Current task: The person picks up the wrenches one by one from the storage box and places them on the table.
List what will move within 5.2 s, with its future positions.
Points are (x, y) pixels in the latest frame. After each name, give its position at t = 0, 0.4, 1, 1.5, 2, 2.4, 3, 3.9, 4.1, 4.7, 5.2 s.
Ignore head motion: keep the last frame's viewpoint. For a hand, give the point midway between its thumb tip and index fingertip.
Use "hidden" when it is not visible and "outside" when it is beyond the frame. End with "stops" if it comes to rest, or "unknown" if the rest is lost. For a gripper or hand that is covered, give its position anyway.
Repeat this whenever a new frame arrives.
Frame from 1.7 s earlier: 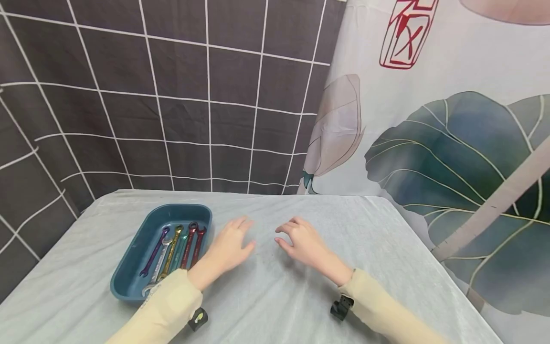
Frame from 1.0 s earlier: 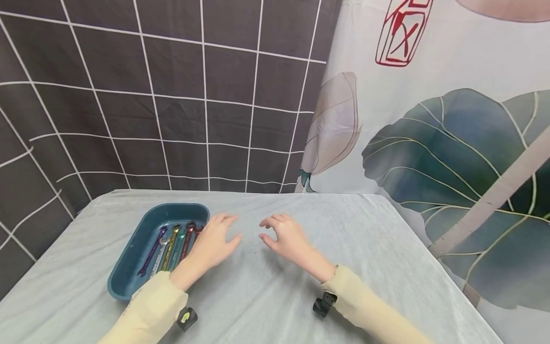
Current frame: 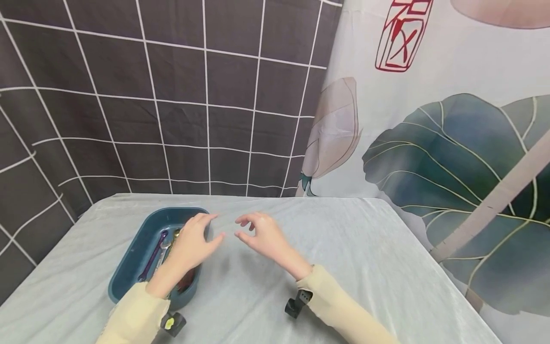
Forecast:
left hand: (224, 225) (209, 223) (189, 221) (177, 220) (167, 223) (156, 226) (139, 233) (138, 236) stops
right hand: (239, 228) (230, 228) (218, 224) (210, 221) (203, 220) (197, 223) (189, 231) (178, 236) (176, 237) (173, 238) (167, 240)

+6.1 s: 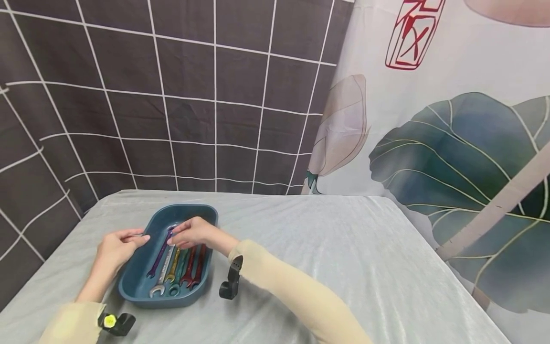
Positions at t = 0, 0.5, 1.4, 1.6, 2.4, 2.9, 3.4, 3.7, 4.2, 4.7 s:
right hand: (171, 242) (168, 243) (161, 246) (162, 243) (157, 240) (148, 243) (155, 244) (155, 248) (155, 251) (154, 256)

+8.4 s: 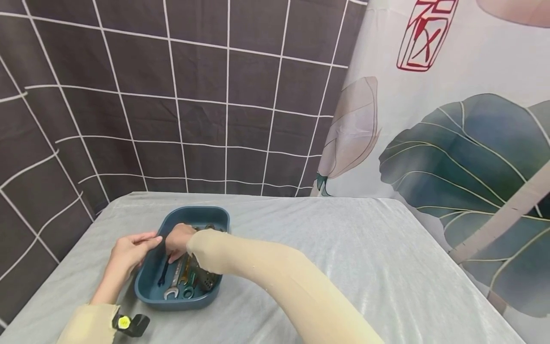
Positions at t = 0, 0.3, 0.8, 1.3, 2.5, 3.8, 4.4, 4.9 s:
purple wrench: (168, 259) (171, 258) (172, 256) (176, 253) (180, 251) (197, 243) (204, 248) (211, 249)
right hand: (170, 255) (174, 255) (174, 251) (176, 249) (182, 243) (199, 236) (207, 239) (213, 240)

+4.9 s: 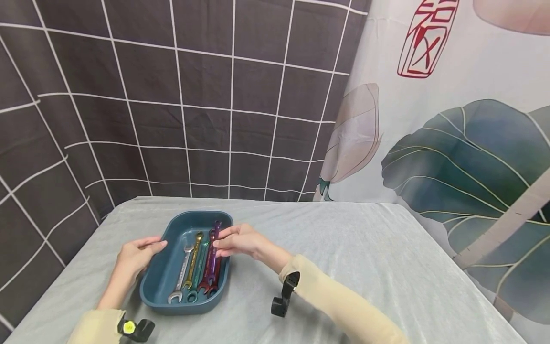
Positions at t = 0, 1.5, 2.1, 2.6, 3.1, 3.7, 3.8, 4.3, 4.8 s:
purple wrench: (215, 252) (238, 256) (237, 259) (236, 261) (236, 263) stops
right hand: (217, 244) (240, 250) (238, 252) (238, 254) (238, 257) stops

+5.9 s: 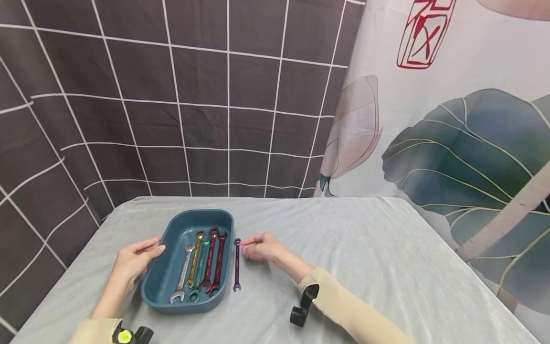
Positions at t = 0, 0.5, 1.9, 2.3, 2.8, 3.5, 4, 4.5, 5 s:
right hand: (244, 250) (242, 245) (216, 243) (208, 247) (199, 250) (188, 256) (186, 258) (186, 260) (186, 263)

